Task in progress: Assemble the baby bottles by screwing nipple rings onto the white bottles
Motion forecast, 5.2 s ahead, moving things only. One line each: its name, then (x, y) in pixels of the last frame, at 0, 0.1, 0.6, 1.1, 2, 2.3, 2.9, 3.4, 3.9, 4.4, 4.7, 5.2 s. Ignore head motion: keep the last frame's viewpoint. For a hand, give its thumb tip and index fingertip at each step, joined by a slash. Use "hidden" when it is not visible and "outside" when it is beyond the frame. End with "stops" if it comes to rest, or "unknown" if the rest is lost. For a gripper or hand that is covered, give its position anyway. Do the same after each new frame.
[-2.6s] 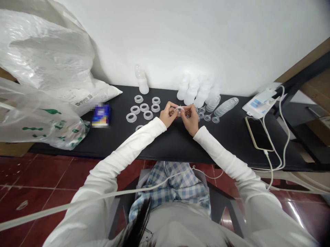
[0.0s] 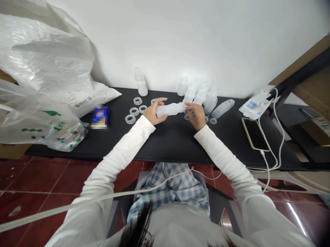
translucent screw ring: (183, 107) (182, 108) (180, 109) (182, 113) (179, 114) (176, 118) (177, 112) (179, 111) (180, 112) (180, 113) (181, 119) (180, 113)
clear silicone nipple: (187, 107) (187, 108) (184, 109) (186, 113) (183, 115) (176, 117) (178, 113) (183, 112) (184, 113) (184, 114) (185, 120) (185, 114)
left hand: (168, 115)/(167, 101) (167, 110)/(165, 103) (160, 102)/(163, 107) (166, 113)/(163, 104) (160, 104)/(162, 103) (158, 101)/(160, 101) (156, 100)/(160, 101) (161, 101)/(161, 104) (160, 99)/(161, 109) (161, 103)/(162, 105) (164, 109)/(165, 108) (159, 103)/(162, 105)
right hand: (186, 109)/(184, 111) (186, 109)/(184, 112) (183, 110)/(181, 107) (186, 110)/(185, 115) (181, 113)/(181, 117) (180, 113)/(177, 111) (177, 116)/(177, 108) (179, 115)/(176, 110) (178, 118)/(173, 115) (178, 118)/(176, 108) (184, 112)/(180, 118) (180, 114)/(179, 110)

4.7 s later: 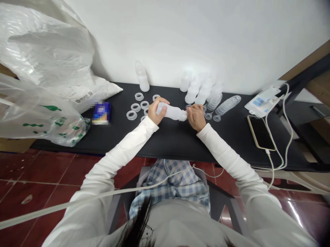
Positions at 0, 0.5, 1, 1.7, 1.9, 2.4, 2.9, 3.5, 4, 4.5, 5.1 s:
white baby bottle: (169, 111) (168, 108) (168, 109) (166, 106) (168, 105) (173, 110) (164, 101) (163, 101) (169, 107) (176, 110) (175, 97)
translucent screw ring: (184, 116) (183, 110) (183, 114) (180, 109) (183, 108) (187, 109) (179, 100) (178, 100) (184, 110) (191, 110) (188, 97)
clear silicone nipple: (188, 117) (188, 110) (187, 115) (185, 109) (187, 109) (192, 109) (185, 99) (184, 100) (190, 111) (192, 104) (194, 96)
clear dome cap: (237, 99) (237, 99) (237, 99) (237, 99) (237, 99) (237, 99) (235, 98) (232, 96) (192, 110) (195, 110) (194, 97)
left hand: (166, 105)/(168, 104) (161, 99)/(164, 101) (162, 100)/(166, 103) (161, 96)/(164, 101) (163, 99)/(165, 99) (174, 116)/(171, 103) (160, 101)/(159, 96) (157, 96)/(159, 96) (166, 101)/(167, 102) (176, 109)/(172, 104) (171, 104)/(168, 93)
right hand: (186, 109)/(183, 115) (183, 111)/(182, 106) (185, 109)/(185, 117) (178, 113)/(180, 104) (179, 112)/(181, 104) (185, 109)/(182, 106) (216, 92)/(218, 85) (229, 88)/(227, 87) (188, 108)/(190, 107) (201, 105)/(192, 107) (201, 101)/(194, 100)

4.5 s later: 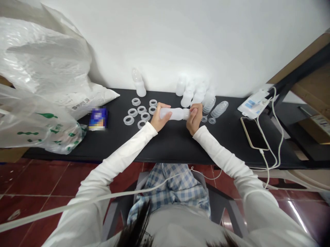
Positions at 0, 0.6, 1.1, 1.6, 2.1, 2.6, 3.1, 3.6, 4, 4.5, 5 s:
white baby bottle: (172, 114) (170, 102) (150, 86) (150, 89) stops
translucent screw ring: (186, 114) (183, 101) (150, 77) (149, 81) stops
clear silicone nipple: (186, 108) (188, 101) (149, 73) stops
clear dome cap: (190, 114) (188, 101) (149, 73) stops
translucent screw ring: (153, 103) (153, 103) (153, 103) (153, 103) (163, 104) (172, 106) (179, 111) (181, 112) (179, 111) (178, 113) (176, 111)
clear silicone nipple: (185, 111) (185, 111) (185, 111) (185, 111) (180, 109) (179, 111) (180, 111) (182, 113) (179, 113) (178, 116) (176, 114)
left hand: (172, 113)/(168, 108) (167, 109)/(164, 97) (153, 93)/(148, 89) (154, 97)/(149, 95) (162, 108)/(161, 104) (173, 105)/(172, 105) (177, 107)/(178, 108) (181, 109)/(179, 110) (180, 110)/(178, 111) (180, 113)/(177, 113) (179, 112)/(176, 110)
right hand: (195, 109)/(188, 111) (195, 105)/(189, 104) (178, 116)/(178, 115) (179, 115)/(180, 113) (182, 114)/(178, 112) (182, 110)/(180, 109) (181, 110)/(183, 109) (180, 111)/(182, 109) (180, 111)/(179, 109) (177, 113)/(180, 114) (179, 112)/(180, 110)

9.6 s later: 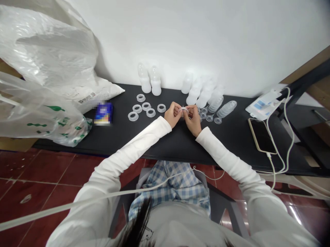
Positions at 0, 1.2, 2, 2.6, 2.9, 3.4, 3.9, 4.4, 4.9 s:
white baby bottle: (193, 96) (191, 96) (170, 106) (171, 110) (170, 110) (171, 109) (173, 108) (175, 109) (175, 111)
translucent screw ring: (184, 109) (211, 105) (186, 108) (185, 109) (184, 110) (185, 108) (187, 107) (189, 109) (189, 113)
clear silicone nipple: (184, 110) (211, 106) (191, 109) (189, 110) (189, 111) (190, 109) (192, 107) (194, 110) (194, 114)
left hand: (185, 110)/(180, 109) (193, 100)/(186, 96) (172, 110)/(171, 102) (168, 97)/(170, 106) (167, 98)/(169, 107) (173, 111)/(171, 102) (175, 115)/(175, 101) (175, 114)/(177, 106) (175, 113)/(175, 111)
right hand: (183, 111)/(186, 109) (207, 100)/(209, 99) (187, 111)/(187, 109) (189, 113)/(185, 114) (188, 114)/(184, 115) (188, 110)/(186, 107) (188, 111)/(187, 101) (186, 111)/(188, 109) (189, 111)/(191, 116)

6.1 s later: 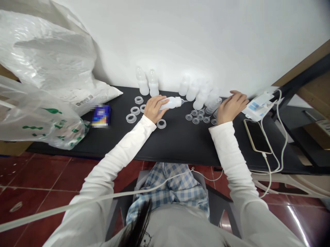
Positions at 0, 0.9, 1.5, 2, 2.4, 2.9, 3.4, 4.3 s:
white baby bottle: (166, 104) (172, 115) (175, 113) (173, 110) (156, 97) (146, 90) stops
translucent screw ring: (178, 102) (186, 114) (188, 113) (185, 111) (159, 91) (144, 82) stops
clear silicone nipple: (184, 101) (191, 114) (177, 102) (167, 93) (160, 87) (143, 76) stops
clear dome cap: hidden (190, 114) (192, 113) (188, 112) (160, 87) (143, 76) stops
translucent screw ring: (139, 100) (139, 100) (139, 100) (139, 100) (139, 100) hidden hidden (173, 105)
clear silicone nipple: (189, 117) hidden hidden hidden hidden hidden hidden (177, 114)
left hand: (169, 109)/(168, 100) (176, 120)/(175, 109) (177, 120)/(178, 108) (175, 115)/(177, 103) (161, 101)/(154, 93) (148, 97)/(140, 88) (142, 101)/(140, 97) (169, 99)/(168, 103)
right hand: (231, 95)/(228, 93) (195, 109)/(191, 110) (196, 102)/(190, 107) (189, 107)/(188, 107) (185, 112)/(182, 112) (179, 117)/(180, 119) (184, 116)/(184, 115) (181, 114)/(180, 113)

